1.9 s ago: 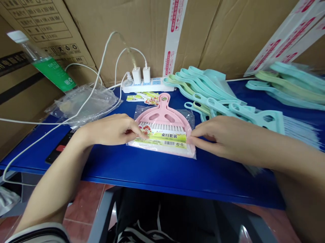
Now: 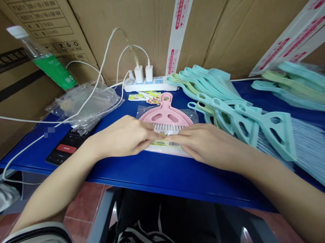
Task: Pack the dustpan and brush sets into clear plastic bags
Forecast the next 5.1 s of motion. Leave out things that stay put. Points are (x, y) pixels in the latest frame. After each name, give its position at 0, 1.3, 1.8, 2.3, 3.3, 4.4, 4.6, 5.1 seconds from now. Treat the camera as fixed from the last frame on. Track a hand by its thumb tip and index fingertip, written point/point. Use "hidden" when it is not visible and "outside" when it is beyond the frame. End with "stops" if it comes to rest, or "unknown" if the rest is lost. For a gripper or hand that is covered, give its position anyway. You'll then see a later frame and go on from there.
left hand: (148, 138)/(156, 142) (144, 141)/(160, 146) (145, 141)/(160, 145) (145, 142)/(157, 146) (144, 142)/(158, 146) (145, 141)/(160, 144) (146, 142)/(162, 143) (138, 139)/(155, 143)
right hand: (180, 141)/(163, 143) (184, 140)/(164, 144) (183, 141)/(167, 145) (185, 139)/(170, 146) (187, 139)/(172, 146) (187, 138)/(176, 146) (185, 139)/(167, 146) (194, 141)/(177, 146)

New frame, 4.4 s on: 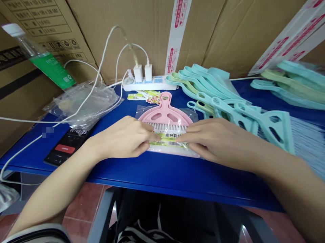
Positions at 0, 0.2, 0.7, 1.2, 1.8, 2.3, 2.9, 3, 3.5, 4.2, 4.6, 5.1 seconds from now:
left hand: (145, 140)/(161, 143) (146, 142)/(162, 143) (138, 138)/(155, 142) (129, 134)/(144, 139) (146, 122)/(144, 127) (149, 128)/(134, 126) (143, 133)/(129, 129) (143, 132)/(129, 128) (144, 135)/(131, 134) (150, 137)/(139, 140) (151, 139)/(152, 145) (150, 135)/(152, 139)
right hand: (188, 138)/(176, 146) (185, 138)/(167, 145) (194, 141)/(177, 145) (209, 140)/(189, 146) (194, 128)/(195, 138) (184, 128)/(189, 140) (180, 132)/(184, 140) (178, 134)/(177, 140) (170, 144)/(158, 143) (165, 148)/(153, 144) (165, 148)/(155, 142) (166, 149)/(154, 140)

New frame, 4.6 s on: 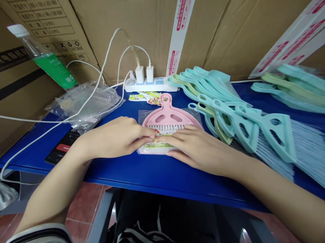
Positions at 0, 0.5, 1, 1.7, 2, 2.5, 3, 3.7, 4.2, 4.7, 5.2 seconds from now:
left hand: (152, 140)/(152, 146) (151, 136)/(153, 140) (152, 137)/(151, 142) (153, 137)/(154, 141) (153, 136)/(155, 141) (153, 137)/(152, 143) (154, 139)/(160, 144) (155, 140)/(162, 143) (155, 139)/(165, 141) (157, 140)/(171, 135) (158, 143)/(173, 135)
right hand: (166, 149)/(156, 143) (167, 150)/(154, 141) (166, 151)/(155, 141) (167, 151)/(155, 142) (168, 150)/(156, 142) (170, 145)/(167, 146) (175, 142)/(168, 145) (182, 140)/(166, 144) (183, 140)/(172, 146) (183, 138)/(171, 142) (184, 137)/(171, 141)

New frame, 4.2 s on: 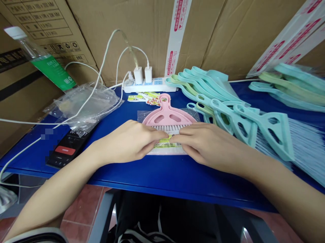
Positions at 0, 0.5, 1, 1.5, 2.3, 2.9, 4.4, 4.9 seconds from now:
left hand: (154, 140)/(165, 142) (157, 141)/(170, 135) (157, 143)/(172, 135) (156, 140)/(168, 136) (155, 140)/(167, 138) (152, 143)/(166, 142) (139, 139)/(146, 143) (142, 121)/(139, 122)
right hand: (182, 141)/(172, 146) (182, 138)/(170, 143) (183, 137)/(170, 141) (184, 138)/(175, 145) (184, 135)/(176, 143) (186, 139)/(168, 146) (202, 133)/(208, 143) (193, 125)/(191, 127)

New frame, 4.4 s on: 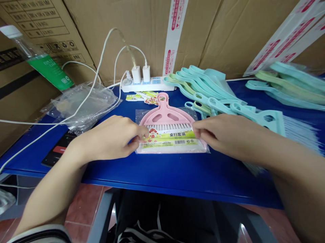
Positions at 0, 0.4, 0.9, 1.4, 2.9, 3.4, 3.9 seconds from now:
pink dustpan and brush set in clear bag: (168, 126) (167, 126) (161, 128) (176, 127) hidden hidden outside
left hand: (137, 138)/(143, 142) (140, 121)/(137, 122) (142, 123)/(130, 130) (151, 133)/(139, 144) (142, 120)/(141, 125) (142, 119)/(140, 124) (164, 114)/(152, 122)
right hand: (199, 131)/(205, 141) (190, 123)/(189, 125) (185, 113)/(181, 95) (173, 134)/(173, 116) unknown

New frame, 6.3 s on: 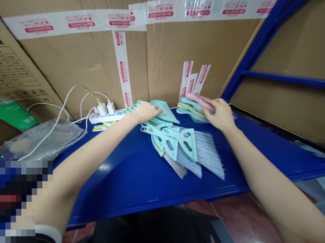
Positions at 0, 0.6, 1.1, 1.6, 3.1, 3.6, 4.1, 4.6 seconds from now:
light teal dustpan: (160, 111) (128, 127) (123, 150) (125, 166) (128, 172) stops
light teal hand brush: (191, 144) (191, 144) (192, 143) (146, 156) (129, 171) stops
left hand: (152, 113)/(155, 115) (99, 139)/(108, 142) (94, 160)/(101, 165) (100, 172)/(106, 175) (98, 160)/(106, 163) (100, 162)/(108, 163) stops
right hand: (200, 108)/(197, 101) (176, 129)/(175, 128) (169, 134)/(171, 133) (119, 150)/(118, 145) (111, 181)/(107, 157) (115, 177)/(108, 158) (116, 175)/(107, 158) (118, 175)/(107, 158)

